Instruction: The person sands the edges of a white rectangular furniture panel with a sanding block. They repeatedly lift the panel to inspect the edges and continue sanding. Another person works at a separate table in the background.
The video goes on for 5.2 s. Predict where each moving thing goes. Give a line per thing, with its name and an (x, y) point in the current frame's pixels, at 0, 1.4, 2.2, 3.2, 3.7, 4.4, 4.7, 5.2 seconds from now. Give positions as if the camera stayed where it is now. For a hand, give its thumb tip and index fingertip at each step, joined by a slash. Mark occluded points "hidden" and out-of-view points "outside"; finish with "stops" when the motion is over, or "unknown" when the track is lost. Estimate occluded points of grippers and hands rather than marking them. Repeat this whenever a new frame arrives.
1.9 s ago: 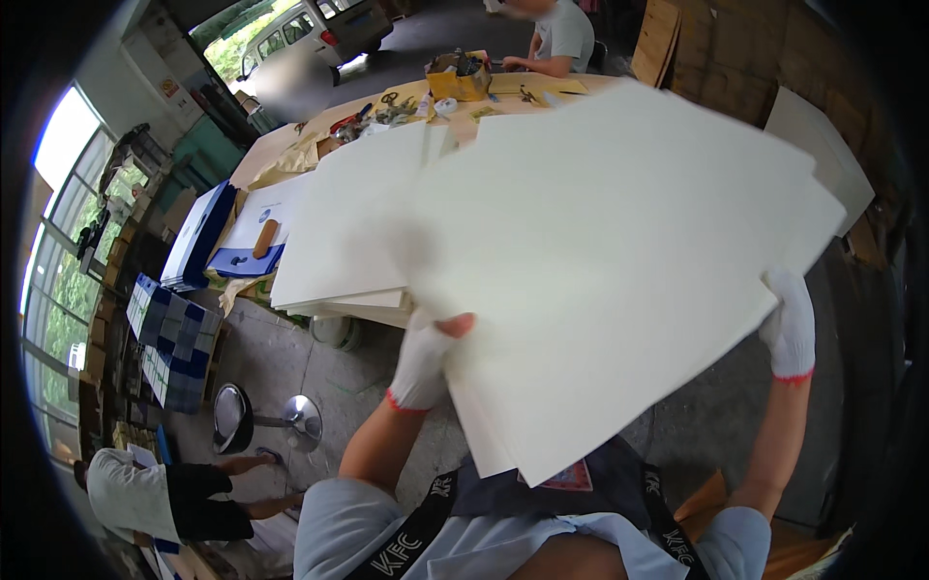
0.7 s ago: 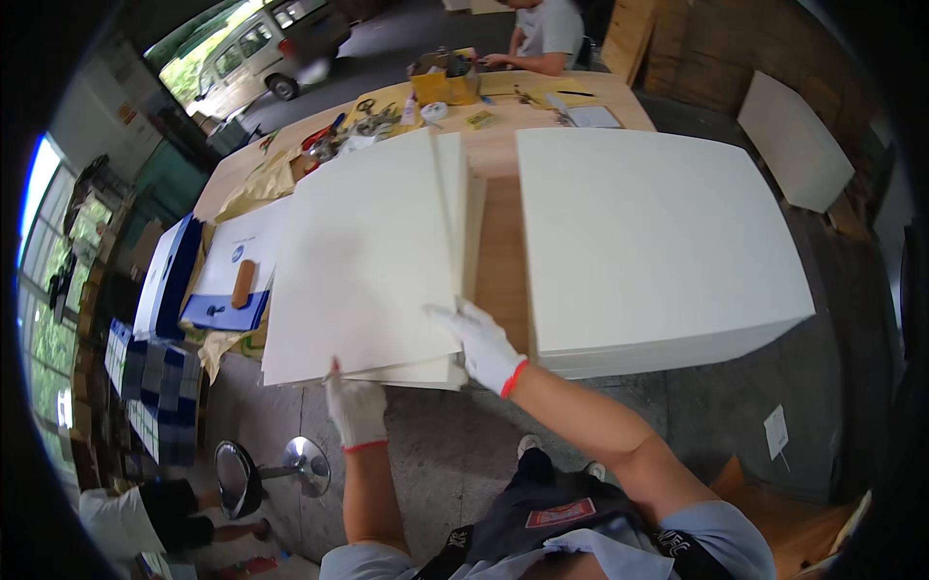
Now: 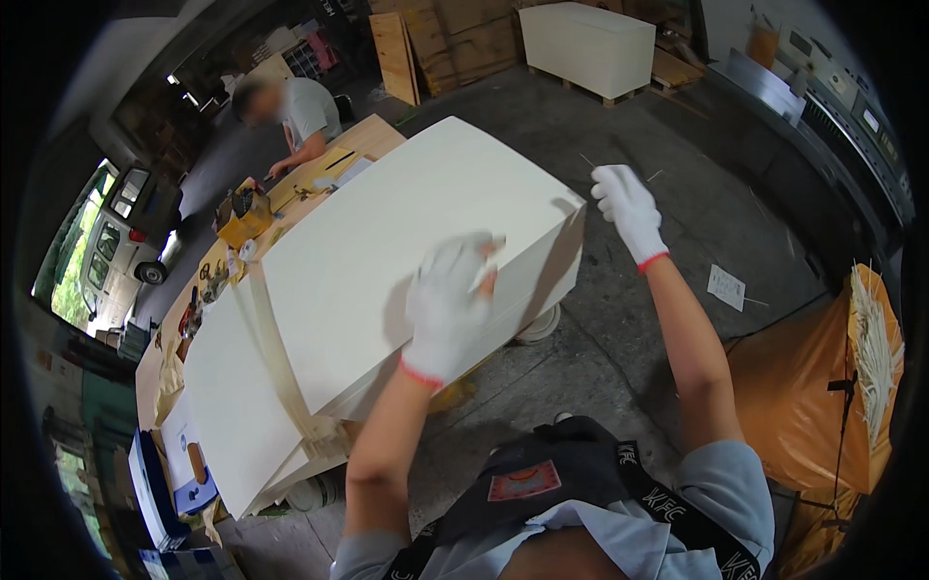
bundle of white sheets: (406, 246) (391, 248) (390, 251) (390, 250) (390, 250) (383, 242) stops
left hand: (486, 277)/(491, 251) (518, 219)/(503, 190) (518, 217)/(507, 194) (517, 215)/(515, 195) (524, 226)/(521, 194) (517, 201)/(510, 177) (524, 216)/(512, 192) (519, 208)/(511, 185)
right hand: (595, 175)/(595, 180) (545, 160)/(543, 182) (545, 160)/(543, 182) (543, 162)/(543, 183) (546, 162)/(543, 183) (534, 188)/(548, 182) (544, 163)/(536, 180) (545, 165)/(542, 183)

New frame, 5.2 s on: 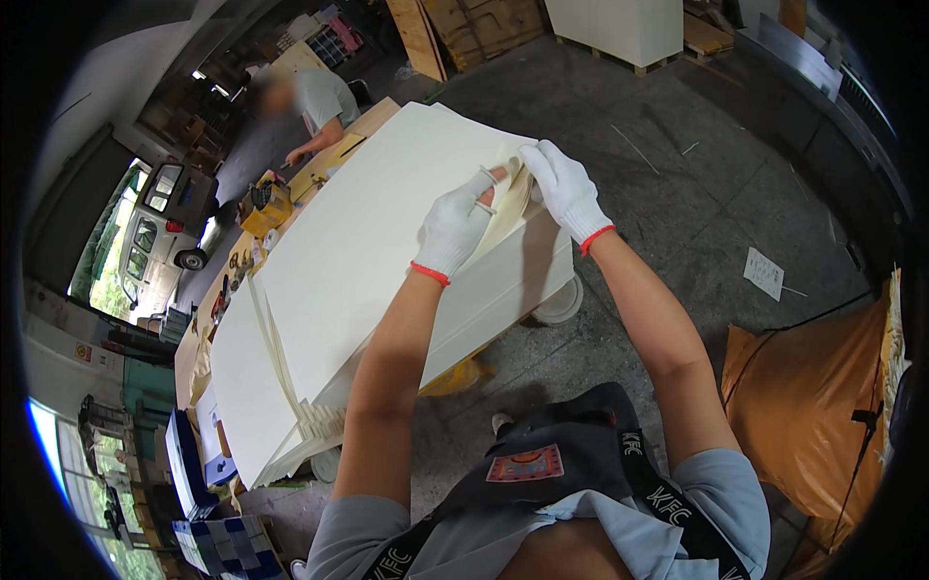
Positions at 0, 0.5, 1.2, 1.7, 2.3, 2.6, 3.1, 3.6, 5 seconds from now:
bundle of white sheets: (377, 235) (377, 236) (379, 235) (380, 236) (378, 235) (377, 239) (411, 260) (374, 313) (250, 378)
left hand: (501, 197)/(496, 172) (508, 201)/(502, 174) (504, 200)/(506, 178) (504, 209)/(515, 184) (514, 213)/(520, 186) (490, 219)/(479, 191) (375, 380)/(393, 362) (313, 443)/(311, 428) (329, 372)/(318, 351)
right hand: (527, 149)/(532, 167) (528, 148)/(531, 168) (529, 150)/(535, 169) (547, 186)/(567, 184) (547, 168)/(557, 176) (499, 185)/(491, 185) (527, 230)/(511, 232) (481, 195)/(467, 176) (545, 211)/(552, 180)

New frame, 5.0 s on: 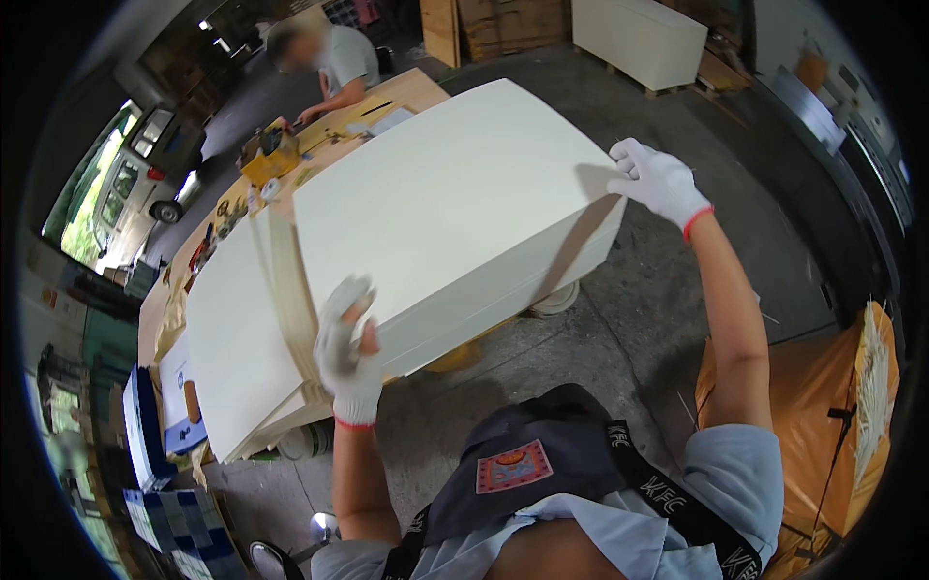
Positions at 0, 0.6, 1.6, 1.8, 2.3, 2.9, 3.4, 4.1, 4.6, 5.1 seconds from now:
left hand: (368, 321)/(364, 293) (545, 180)/(541, 165) (568, 185)/(561, 160) (567, 183)/(560, 160) (573, 188)/(564, 163) (558, 173)/(560, 158) (563, 175)/(565, 156) (568, 177)/(569, 158) (576, 192)/(573, 162) (570, 188)/(572, 158)
right hand: (605, 191)/(611, 166) (610, 205)/(614, 189) (598, 135)/(594, 159) (600, 135)/(594, 159) (600, 135)/(593, 158) (597, 135)/(593, 161) (602, 176)/(615, 175) (601, 140)/(598, 159) (602, 142)/(598, 159) (593, 182)/(612, 180)

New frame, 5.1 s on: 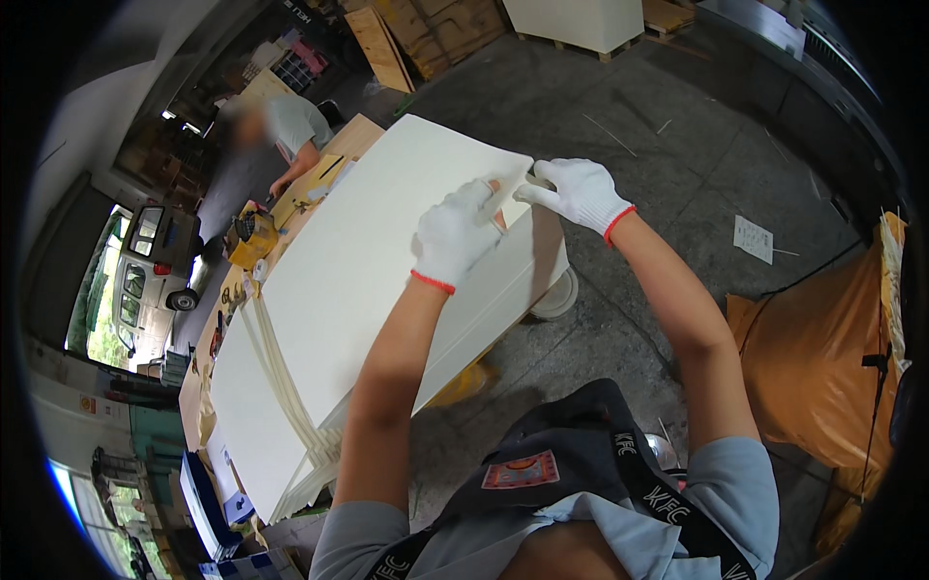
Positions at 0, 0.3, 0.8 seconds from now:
left hand: (496, 212)/(492, 178) (487, 193)/(479, 169) (501, 211)/(484, 182)
right hand: (521, 195)/(548, 183) (504, 177)/(523, 167) (512, 150)/(519, 172)

